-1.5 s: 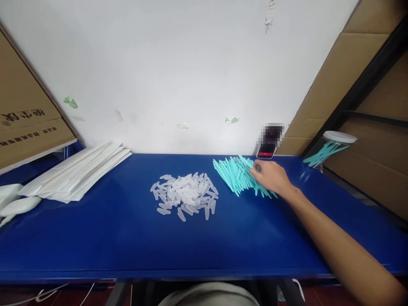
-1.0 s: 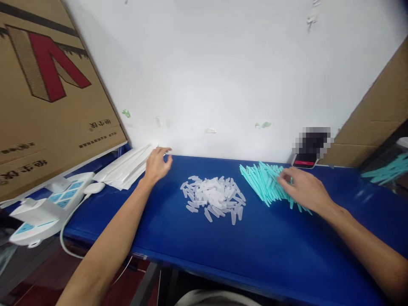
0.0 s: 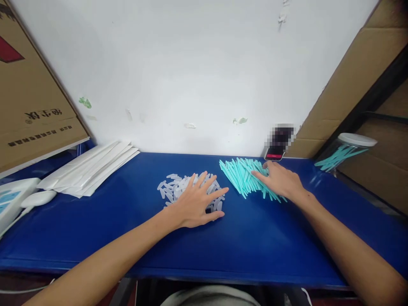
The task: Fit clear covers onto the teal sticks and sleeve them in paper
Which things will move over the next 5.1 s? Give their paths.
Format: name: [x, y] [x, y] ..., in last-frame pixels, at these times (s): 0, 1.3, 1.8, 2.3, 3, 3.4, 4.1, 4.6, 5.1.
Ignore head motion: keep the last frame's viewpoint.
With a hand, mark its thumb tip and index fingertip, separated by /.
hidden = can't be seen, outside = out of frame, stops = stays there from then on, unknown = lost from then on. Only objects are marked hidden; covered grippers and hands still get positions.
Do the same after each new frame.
bunch of teal sticks: hidden hidden hidden hidden [251, 196] [221, 214] [212, 212] stops
right hand: [253, 171]/[263, 169] [232, 176]/[239, 172] [240, 176]/[248, 176] [241, 179]/[248, 178] [255, 202]/[262, 200] [231, 222]/[239, 215] [222, 201]/[228, 201] [212, 228]/[206, 215] [211, 233]/[211, 231]

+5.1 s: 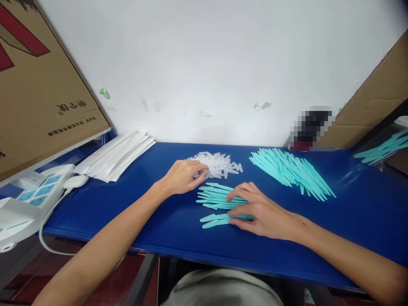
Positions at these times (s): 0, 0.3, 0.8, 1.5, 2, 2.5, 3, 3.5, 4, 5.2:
bunch of teal sticks: [228, 204] [229, 203] [228, 205] [230, 207] [228, 207] [229, 208] [230, 207] [229, 208] [229, 210] [230, 214]
left hand: [206, 172]/[208, 172] [202, 173]/[203, 177] [207, 178]/[194, 187] [208, 188]/[210, 179] [212, 204]/[219, 179] [217, 205]/[222, 186] [212, 191]/[215, 181] [208, 191]/[210, 177] [213, 203]/[215, 181] [213, 205]/[218, 181]
right hand: [231, 222]/[229, 220] [234, 215]/[237, 217] [233, 212]/[227, 213] [234, 207]/[230, 208] [233, 208]/[232, 209] [232, 211]/[230, 208] [232, 220]/[229, 216] [234, 209]/[227, 209] [233, 212]/[228, 213] [233, 220]/[232, 222]

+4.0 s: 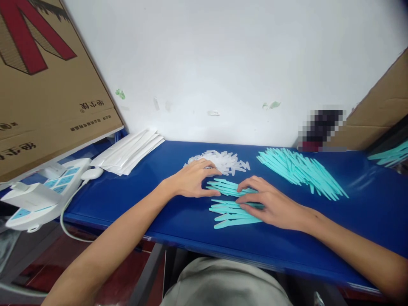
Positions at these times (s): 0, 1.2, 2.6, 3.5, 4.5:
left hand: [221, 197]/[223, 177] [222, 199]/[225, 177] [216, 189]/[219, 171] [218, 180]/[223, 171] [212, 177]/[215, 167]
right hand: [241, 206]/[236, 207] [241, 213]/[240, 216] [245, 195]/[240, 197] [243, 195]/[236, 193] [244, 192]/[237, 192]

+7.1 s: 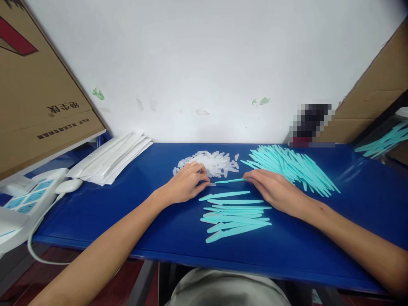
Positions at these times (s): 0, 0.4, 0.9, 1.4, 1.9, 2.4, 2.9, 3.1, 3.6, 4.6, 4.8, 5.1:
teal stick: [226, 195] [226, 195] [226, 195] [226, 195] [227, 194] [229, 192] [237, 183] [233, 187] stops
clear plastic cover: hidden hidden hidden [201, 182] [201, 186] [202, 187] [206, 187] [207, 186] [212, 187] stops
left hand: [209, 184]/[208, 186] [211, 184]/[210, 187] [201, 174]/[203, 173] [198, 184]/[198, 184] [199, 187]/[198, 190] [201, 187]/[200, 189] [205, 186]/[205, 188] [205, 186]/[205, 188] [211, 187]/[211, 189] [201, 178]/[205, 176] [201, 182]/[200, 183] [200, 183]/[204, 182]
right hand: [251, 181]/[241, 180] [245, 183]/[235, 183] [243, 184]/[238, 181] [245, 193]/[242, 197] [250, 192]/[253, 197] [251, 191]/[255, 198] [257, 187]/[255, 191] [255, 190]/[251, 192] [245, 191]/[240, 193] [252, 199]/[250, 199] stops

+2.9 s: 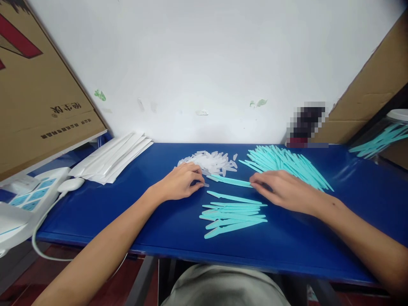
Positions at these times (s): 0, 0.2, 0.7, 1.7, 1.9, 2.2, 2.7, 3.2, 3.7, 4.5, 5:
teal stick: [235, 182] [231, 186] stops
teal stick: [231, 198] [231, 198] [231, 198] [231, 195] [232, 194] [232, 197] [231, 193] [234, 176] [230, 188] [228, 190] [228, 190]
teal stick: hidden hidden hidden hidden hidden hidden hidden [238, 204] [238, 204] [236, 203] [237, 194]
clear plastic cover: hidden hidden hidden hidden [201, 181] [202, 181] [198, 178] [203, 188] [207, 189] [213, 189] [213, 189]
clear plastic cover: hidden hidden hidden hidden hidden hidden hidden hidden hidden [186, 179] [202, 195]
left hand: [203, 185]/[204, 187] [204, 185]/[204, 186] [210, 185]/[209, 188] [200, 177]/[204, 175] [200, 181]/[199, 182] [199, 181]/[203, 181] [193, 179]/[200, 182] [202, 191]/[200, 191] [205, 191]/[203, 193] [190, 180]/[186, 181] [199, 196]/[194, 196]
right hand: [253, 185]/[252, 189] [251, 188]/[248, 190] [242, 189]/[238, 191] [249, 197]/[248, 197] [248, 197]/[252, 199] [248, 196]/[249, 198] [249, 192]/[254, 195] [250, 183]/[254, 187] [249, 188]/[247, 190] [243, 204]/[246, 202] [244, 198]/[251, 204]

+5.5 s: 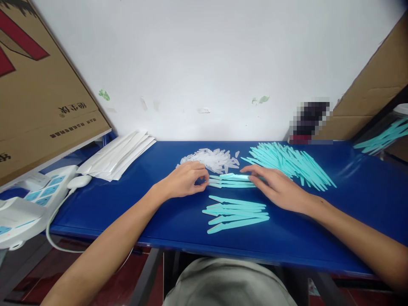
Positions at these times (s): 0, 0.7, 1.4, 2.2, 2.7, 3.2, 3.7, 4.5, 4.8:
teal stick: [236, 201] [236, 201] [236, 201] [230, 196] [234, 196] [241, 174] [234, 175] [232, 180] [232, 180]
teal stick: hidden hidden hidden hidden hidden hidden [241, 207] [235, 195] [236, 198]
clear plastic cover: hidden hidden hidden hidden [205, 173] [211, 171] [215, 173] [217, 179] [217, 179]
left hand: [207, 183]/[205, 184] [210, 179]/[209, 181] [206, 175]/[211, 170] [207, 176]/[208, 174] [204, 175]/[204, 175] [210, 174]/[208, 177] [210, 176]/[211, 176] [201, 168]/[202, 169] [200, 170]/[202, 169]
right hand: [250, 178]/[242, 176] [246, 182]/[239, 181] [244, 185]/[237, 182] [240, 198]/[242, 201] [248, 199]/[248, 200] [251, 183]/[250, 184] [251, 178]/[248, 178] [246, 193]/[245, 193] [247, 206]/[246, 205]

